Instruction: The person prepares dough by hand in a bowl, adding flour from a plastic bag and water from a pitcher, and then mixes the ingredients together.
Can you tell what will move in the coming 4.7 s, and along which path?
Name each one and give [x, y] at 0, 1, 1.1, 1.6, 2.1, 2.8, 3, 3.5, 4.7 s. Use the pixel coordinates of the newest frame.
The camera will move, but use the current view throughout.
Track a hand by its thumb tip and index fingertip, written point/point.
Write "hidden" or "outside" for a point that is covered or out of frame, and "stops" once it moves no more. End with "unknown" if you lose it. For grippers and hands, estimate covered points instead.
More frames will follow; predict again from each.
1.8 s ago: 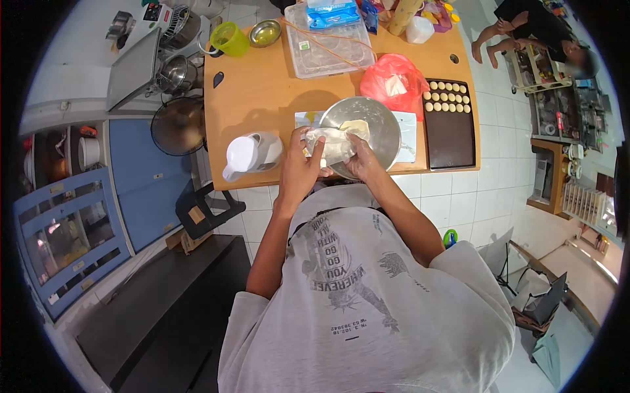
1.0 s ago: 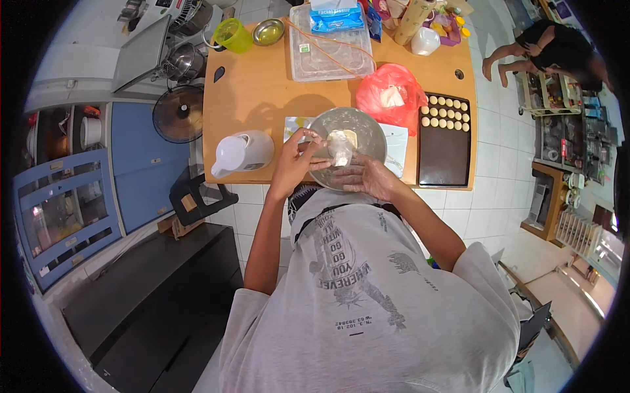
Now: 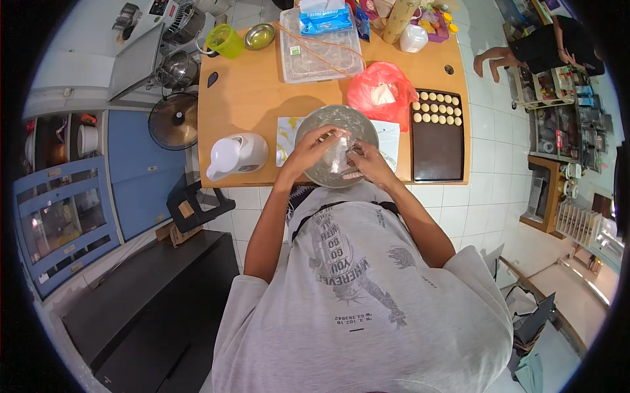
clear plastic flour bag: [339, 153] [337, 143] [337, 143] [337, 143] [330, 142] [332, 145] [332, 144] stops
left hand: [340, 137]/[346, 135] [334, 123]/[341, 120] [335, 125]/[343, 123] [324, 123]/[330, 120] [316, 132]/[317, 124] [319, 133]/[317, 126] [318, 129]/[316, 124] [319, 129]/[316, 121] [317, 116]/[317, 112]
right hand: [347, 154]/[342, 144] [351, 148]/[353, 134] [348, 149]/[353, 133] [346, 154]/[351, 132] [345, 149]/[347, 124] [349, 153]/[354, 129] [345, 157]/[350, 133] [344, 156]/[347, 135] [352, 152]/[353, 137]

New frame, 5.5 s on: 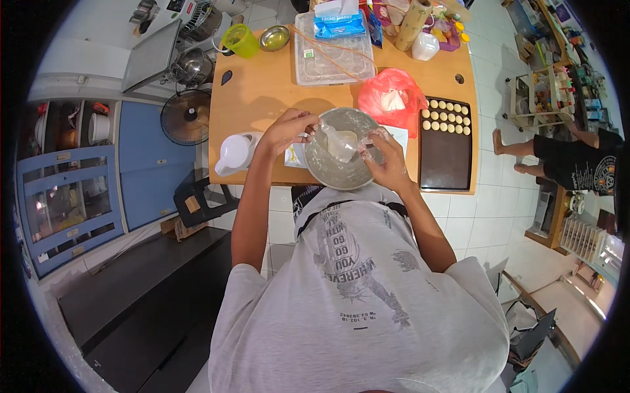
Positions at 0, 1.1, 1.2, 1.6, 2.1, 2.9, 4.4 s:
clear plastic flour bag: [340, 143] [339, 131] [339, 131] [337, 128] stops
left hand: [318, 119]/[315, 126] [313, 112]/[315, 117] [311, 110]/[314, 116] stops
right hand: [365, 150]/[368, 139] [364, 136]/[365, 127] [364, 134]/[365, 124] [361, 132]/[363, 121] [367, 132]/[367, 124] [367, 129]/[370, 123] [372, 126]/[368, 122]

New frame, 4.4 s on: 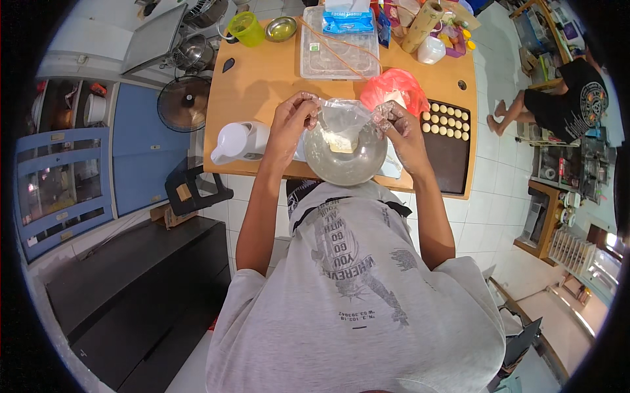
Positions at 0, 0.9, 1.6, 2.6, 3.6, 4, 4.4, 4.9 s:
clear plastic flour bag: [344, 119] [345, 133] [321, 174] [316, 159] [345, 146] [414, 135] [419, 105] [396, 102]
left hand: [315, 102]/[318, 106] [308, 110]/[311, 111] [278, 173]/[280, 175] [309, 125]/[332, 127] [353, 143]/[351, 128] [405, 135]/[400, 126] [411, 126]/[402, 121] [403, 131]/[392, 122]
right hand: [378, 123]/[374, 119] [376, 127]/[367, 123] [340, 162]/[362, 140] [323, 177]/[327, 161] [356, 159]/[366, 147] [412, 149]/[420, 135] [420, 117]/[421, 107] [401, 109]/[399, 101]

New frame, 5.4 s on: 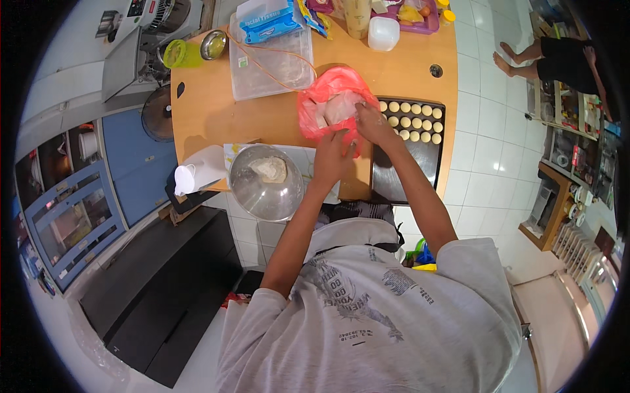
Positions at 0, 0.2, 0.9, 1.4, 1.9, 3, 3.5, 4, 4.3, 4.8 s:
left hand: [353, 144]/[346, 131] [333, 155]/[331, 142] [244, 164]/[242, 146] [250, 158]/[251, 143] stops
right hand: [358, 118]/[357, 108] [353, 128]/[352, 114] [270, 171]/[269, 157] [281, 189]/[278, 174] [273, 185]/[282, 168] [270, 188]/[282, 172] [269, 187]/[281, 171] [271, 181]/[280, 167] [271, 180]/[279, 165] [271, 189]/[280, 174]

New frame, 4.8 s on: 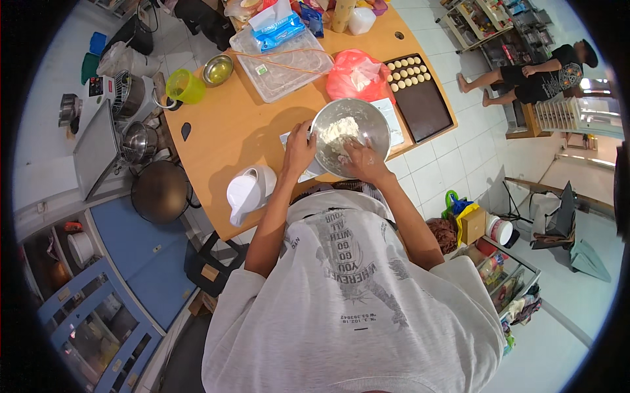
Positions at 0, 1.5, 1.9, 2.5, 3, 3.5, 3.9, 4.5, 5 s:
white lidded pitcher: [250, 190] [250, 190] [250, 190] [250, 190] [250, 190] [250, 190] [250, 190] [250, 186] [237, 200]
left hand: [315, 133]/[313, 120] [315, 132]/[314, 119] [314, 130]/[314, 117] [313, 130]/[315, 118] [314, 127]/[312, 116] [303, 157]/[290, 145] [268, 232]/[252, 229] [242, 204]/[235, 194] [221, 211]/[215, 195]
right hand: [344, 162]/[345, 145] [347, 159]/[349, 143] [353, 169]/[356, 157] [356, 163]/[359, 154] [355, 167]/[355, 154] [351, 163]/[341, 152] [319, 190]/[308, 187] [292, 185]/[287, 180] [292, 185]/[288, 183]

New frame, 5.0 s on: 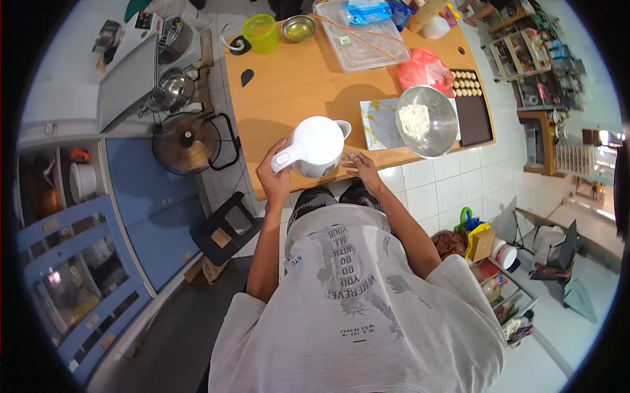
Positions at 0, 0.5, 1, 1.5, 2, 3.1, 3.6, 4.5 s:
white lidded pitcher: [316, 146] [367, 116] [387, 105] [408, 111] [447, 105] [453, 110] [443, 111] [358, 133]
left hand: [283, 159]/[283, 140] [323, 109]/[335, 80] [352, 99]/[370, 68] [372, 112]/[387, 77] [381, 109]/[395, 75] [387, 114]/[406, 79] [377, 116]/[394, 79] [312, 140]/[317, 125]
right hand: [352, 154]/[345, 153] [367, 107]/[346, 102] [367, 100]/[343, 98] [374, 105]/[350, 105] unknown

